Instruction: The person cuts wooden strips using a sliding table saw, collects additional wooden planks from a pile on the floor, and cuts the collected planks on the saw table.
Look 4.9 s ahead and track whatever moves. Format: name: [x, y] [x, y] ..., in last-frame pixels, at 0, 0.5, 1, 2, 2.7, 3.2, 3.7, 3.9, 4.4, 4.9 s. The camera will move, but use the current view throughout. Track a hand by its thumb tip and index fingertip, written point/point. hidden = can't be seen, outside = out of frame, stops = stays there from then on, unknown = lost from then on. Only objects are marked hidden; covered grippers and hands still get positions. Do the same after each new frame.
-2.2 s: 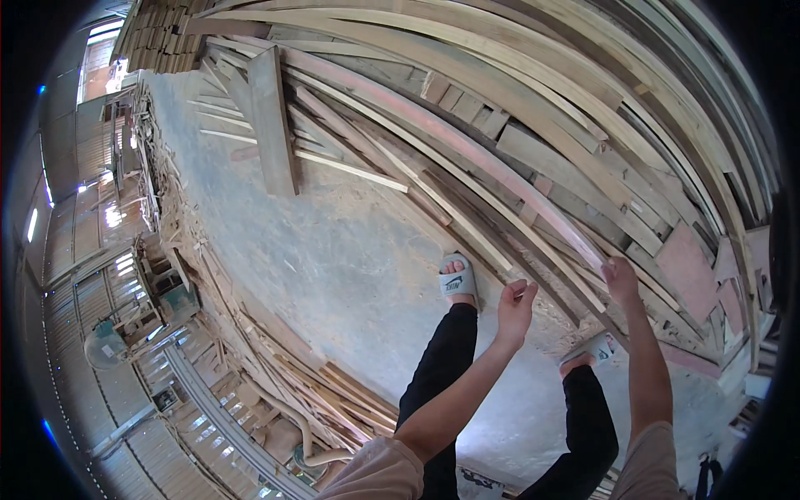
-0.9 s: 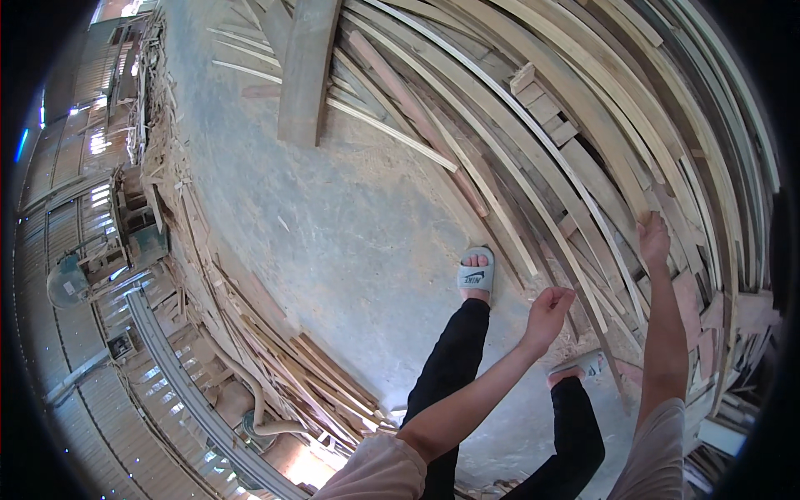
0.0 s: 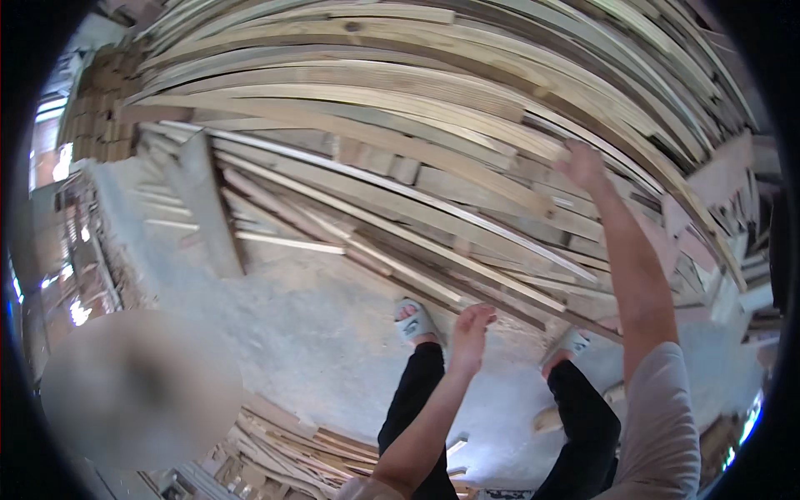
broad tan plank: [388, 77] [388, 77] [326, 76] [462, 17] hidden hidden hidden hidden hidden hidden
tapered brown wooden strip: hidden hidden hidden [591, 55] [591, 55] [594, 54] [638, 56] [638, 60] [623, 140] [585, 159]
left hand: [485, 311]/[490, 306] [485, 291]/[491, 290] [468, 293]/[475, 290] [617, 413]/[617, 409] [686, 291]/[684, 288] [681, 242]/[679, 244] [675, 294]/[674, 296] [671, 313]/[669, 313] [634, 221]/[646, 209] [625, 207]/[624, 209]
right hand: [555, 167]/[567, 148] [528, 115]/[542, 104] [499, 123]/[508, 105] [651, 408]/[648, 409] [675, 223]/[676, 226] [655, 127]/[653, 129] [687, 147]/[687, 152] [689, 161]/[687, 165] [700, 303]/[692, 307] [620, 162]/[619, 139]

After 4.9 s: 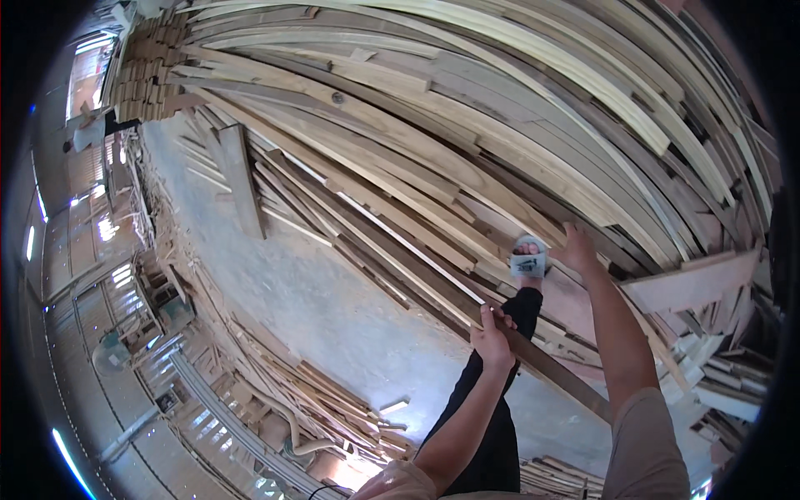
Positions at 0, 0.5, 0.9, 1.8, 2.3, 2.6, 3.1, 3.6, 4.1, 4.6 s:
long knotty plank: [438, 155] [423, 144] [392, 187] [439, 181] [439, 181] [439, 181] [439, 181] [439, 181] [427, 149] [403, 166]
tapered brown wooden strip: [431, 278] [413, 287] [410, 293] [392, 234] [405, 250] [435, 286] [447, 323] [417, 304] [404, 256] [406, 283]
narrow tan wooden strip: hidden hidden hidden [418, 114] [396, 116] [431, 178] [489, 239] [452, 290] [456, 257] [449, 277]
left hand: [485, 305]/[493, 303] [483, 309]/[492, 309] [478, 313]/[485, 314] [479, 278]/[488, 278] [487, 284]/[497, 289] [495, 309]/[502, 311] [493, 344]/[503, 336] [486, 332]/[490, 324] [505, 318]/[508, 302] [482, 324]/[492, 308]
right hand: [552, 248]/[565, 225] [564, 251]/[573, 235] [533, 303]/[543, 284] [466, 148]/[475, 141] [463, 162]/[474, 156] [548, 328]/[551, 324] [563, 389]/[578, 385] [561, 438]/[569, 418] [544, 257]/[556, 233] [549, 307]/[560, 286]

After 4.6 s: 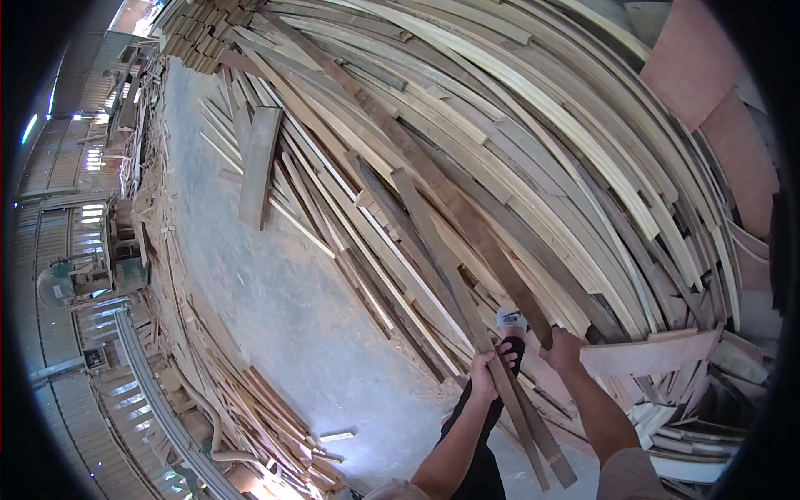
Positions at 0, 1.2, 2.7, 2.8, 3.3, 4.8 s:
long knotty plank: [450, 200] [396, 108] [396, 108] [396, 108] [396, 108] hidden
tapered brown wooden strip: [448, 297] [297, 274] [421, 393] [407, 444] outside hidden
narrow tan wooden strip: [469, 306] [273, 283] [358, 410] [350, 462] outside hidden
dark weathered wooden strip: hidden hidden [416, 11] [411, 19] [385, 45] outside
left hand: [491, 353]/[499, 342] [242, 273]/[262, 256] [350, 410]/[360, 392] [330, 457]/[338, 441] outside unknown
right hand: [542, 351]/[554, 335] [488, 53]/[494, 58] outside outside [467, 106]/[479, 117] [211, 474]/[206, 467]

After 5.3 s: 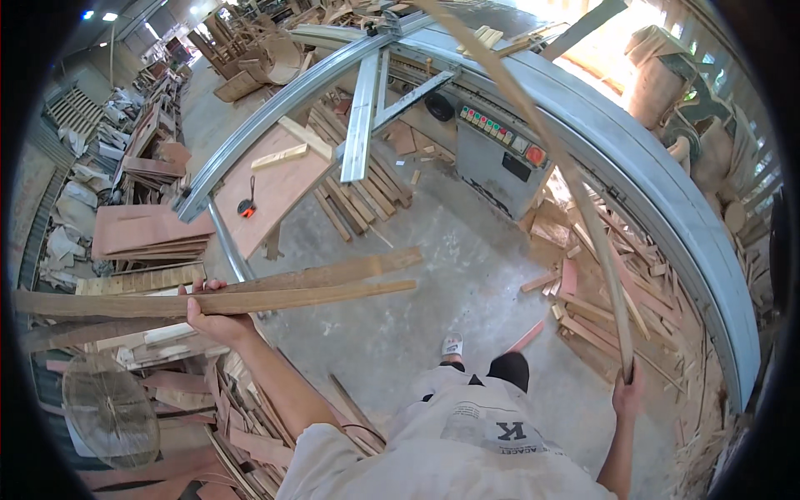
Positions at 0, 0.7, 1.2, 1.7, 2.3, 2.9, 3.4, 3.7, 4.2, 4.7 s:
tapered brown wooden strip: [250, 290] [341, 177] [343, 107] [366, 39] outside [449, 36] [441, 37] [438, 25] [443, 35] [444, 21]
narrow tan wooden strip: [212, 304] [283, 254] [301, 186] [324, 109] [399, 49] [425, 111] [435, 115] stops
dark weathered wooden strip: [569, 169] [450, 84] [431, 69] [427, 44] [431, 72] [451, 90] [449, 102] stops
left hand: [190, 301]/[183, 284] [246, 170]/[256, 163] [275, 103]/[278, 104] [323, 15]/[314, 22] [409, 11]/[402, 12] [415, 53]/[407, 53] [394, 58]/[387, 60] [407, 37]/[402, 40] [386, 29]/[392, 32] [397, 38]/[395, 40]
right hand: [626, 377]/[638, 361] [559, 90]/[546, 77] [509, 49]/[504, 40] [464, 5]/outside [463, 38]/[462, 34] [473, 45]/[472, 38] [443, 38]/[442, 45] [417, 38]/[417, 45] [456, 16]/[453, 20] [452, 24]/[449, 27]

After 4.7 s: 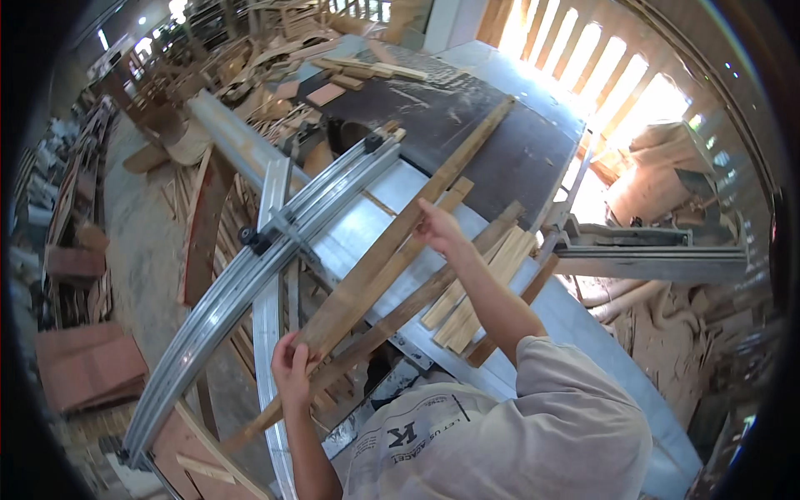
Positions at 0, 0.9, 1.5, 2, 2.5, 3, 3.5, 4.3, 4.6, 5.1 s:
tapered brown wooden strip: [406, 225] [429, 201] [181, 283] [279, 291] [306, 249] [300, 202] [306, 209] [276, 240] [248, 278] [218, 323]
sliding saw table with aluminium fence: [331, 244] [331, 244] [331, 244] [331, 244] [331, 244] [331, 244] [330, 252] [323, 251] [331, 254] [330, 260]
metal flip stop with black knob: [285, 231] [285, 231] [285, 231] [285, 231] [282, 223] [263, 210] stops
left hand: [301, 345]/[298, 332] [330, 354]/[320, 344] [190, 350]/[200, 317] [272, 328]/[279, 332] [280, 216]/[284, 223] [281, 269]/[254, 239] [282, 289]/[251, 258] [281, 288]/[250, 262] [289, 282]/[257, 257] [278, 284]/[273, 268]
right hand: [420, 199]/[414, 205] [405, 229]/[402, 229] [374, 279]/[359, 253] [370, 269]/[358, 257] [354, 247]/[349, 226] [344, 235]/[345, 212] [340, 235]/[344, 213] [340, 229]/[339, 209] [351, 224]/[350, 206] [354, 226]/[342, 200]

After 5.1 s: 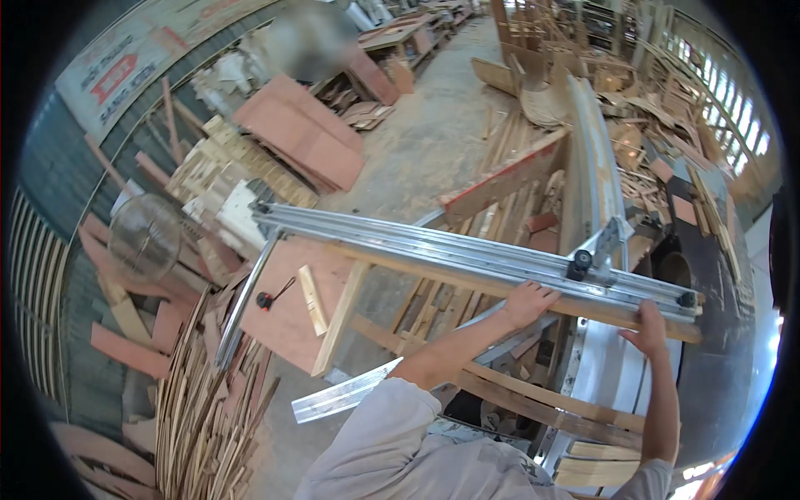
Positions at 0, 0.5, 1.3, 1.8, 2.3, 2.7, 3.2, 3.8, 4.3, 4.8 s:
tapered brown wooden strip: [506, 290] [735, 220] [701, 368] [706, 343] [722, 334] [733, 347] [757, 356] [757, 356] [757, 356] [738, 299]
sliding saw table with aluminium fence: [588, 335] [592, 331] [592, 331] [592, 331] [591, 340] [601, 340] [610, 334] [606, 328] [608, 330] [620, 330]
metal flip stop with black knob: [602, 250] [603, 248] [597, 254] [580, 290] [579, 288] [576, 293] [578, 290] [582, 288] [581, 288] [571, 305]
short brown wood piece: hidden hidden hidden hidden hidden hidden [635, 320] [641, 343] [594, 497] [639, 498]
left hand: [547, 306]/[557, 293] [597, 250]/[585, 221] [614, 269]/[602, 245] [578, 341]/[582, 322] [589, 250]/[576, 251] [588, 252]/[572, 254] [585, 251]/[573, 253] [586, 253]/[575, 253] [586, 253]/[575, 253] [573, 258]/[567, 264]
right hand: [624, 337]/[638, 312] [708, 384]/[702, 384] [690, 362]/[680, 359] [660, 330]/[656, 332] [643, 322]/[630, 331] [644, 320]/[628, 337] [647, 316]/[631, 332] [656, 339]/[643, 348] [638, 494]/outside [711, 304]/[706, 320]

